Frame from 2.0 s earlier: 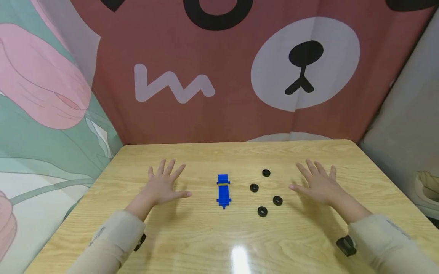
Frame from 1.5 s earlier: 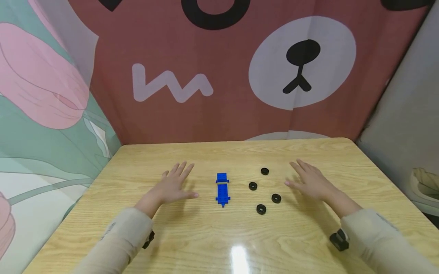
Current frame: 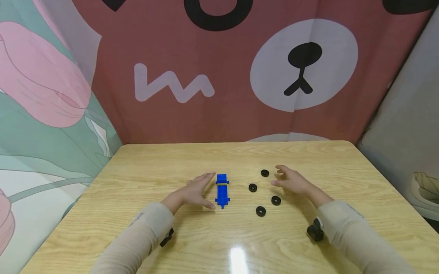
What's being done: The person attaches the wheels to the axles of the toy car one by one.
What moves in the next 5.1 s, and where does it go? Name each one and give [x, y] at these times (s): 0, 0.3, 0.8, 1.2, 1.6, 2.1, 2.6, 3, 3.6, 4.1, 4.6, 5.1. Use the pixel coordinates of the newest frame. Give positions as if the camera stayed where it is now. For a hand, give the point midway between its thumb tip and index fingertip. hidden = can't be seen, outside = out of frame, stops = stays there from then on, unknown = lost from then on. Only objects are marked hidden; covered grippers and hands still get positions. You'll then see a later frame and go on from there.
blue toy car body: [222, 191] [222, 191] [222, 191] [222, 191] [223, 192] [223, 191] [224, 191] [224, 191] [225, 185] [228, 183] [231, 181] [234, 184]
black toy wheel: [265, 173] [265, 173] [265, 173] [263, 174] [264, 174] [265, 174] [267, 174] [268, 174] [266, 169] [260, 171] [255, 172] [250, 173]
right hand: [276, 174] [271, 174] [267, 174] [264, 175] [264, 175] [264, 177] [266, 176] [267, 176] [266, 170] [260, 172] [255, 173] [250, 174]

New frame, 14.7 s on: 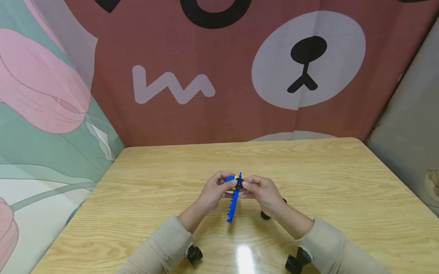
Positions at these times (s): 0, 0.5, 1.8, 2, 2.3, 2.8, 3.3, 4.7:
black toy wheel: [239, 183] [239, 184] [235, 182] [234, 182] [231, 183] [228, 181] stops
left hand: [237, 179] [237, 181] [230, 181] [228, 181] [225, 181] [222, 181] stops
right hand: [242, 184] [243, 184] [258, 188] [264, 189] [272, 190] [282, 191] [286, 193] [279, 195]

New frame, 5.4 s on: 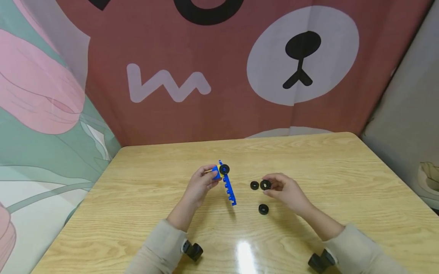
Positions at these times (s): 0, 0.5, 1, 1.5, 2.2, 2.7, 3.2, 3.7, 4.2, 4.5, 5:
black toy wheel: [265, 185] [256, 189] [253, 190] [249, 191] [245, 195] [242, 196] [241, 196] [240, 197] [241, 197] [241, 196] [241, 194]
left hand: [218, 170] [217, 169] [219, 169] [221, 169] [224, 170] [226, 170] [226, 171] [226, 171] [227, 172] [228, 172] [232, 177]
right hand: [266, 186] [255, 190] [253, 192] [248, 192] [247, 191] [243, 193] [243, 194] [243, 195] [242, 198] [242, 196] [241, 194]

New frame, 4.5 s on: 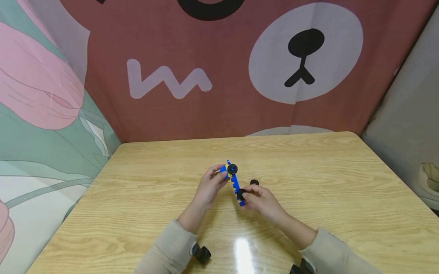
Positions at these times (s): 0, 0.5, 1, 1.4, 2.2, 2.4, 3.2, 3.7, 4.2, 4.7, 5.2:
black toy wheel: [233, 169] [232, 166] [231, 165] [231, 166] [230, 165] [231, 165] [232, 167] [233, 169] [227, 168] [226, 169] [225, 175]
black toy wheel: [241, 195] [241, 192] [241, 191] [240, 190] [240, 190] [240, 190] [241, 193] [242, 194] [243, 188] stops
left hand: [228, 170] [233, 175] [231, 175] [231, 174] [231, 174] [232, 174] [232, 175] [229, 175] [225, 176] [224, 176] [223, 180]

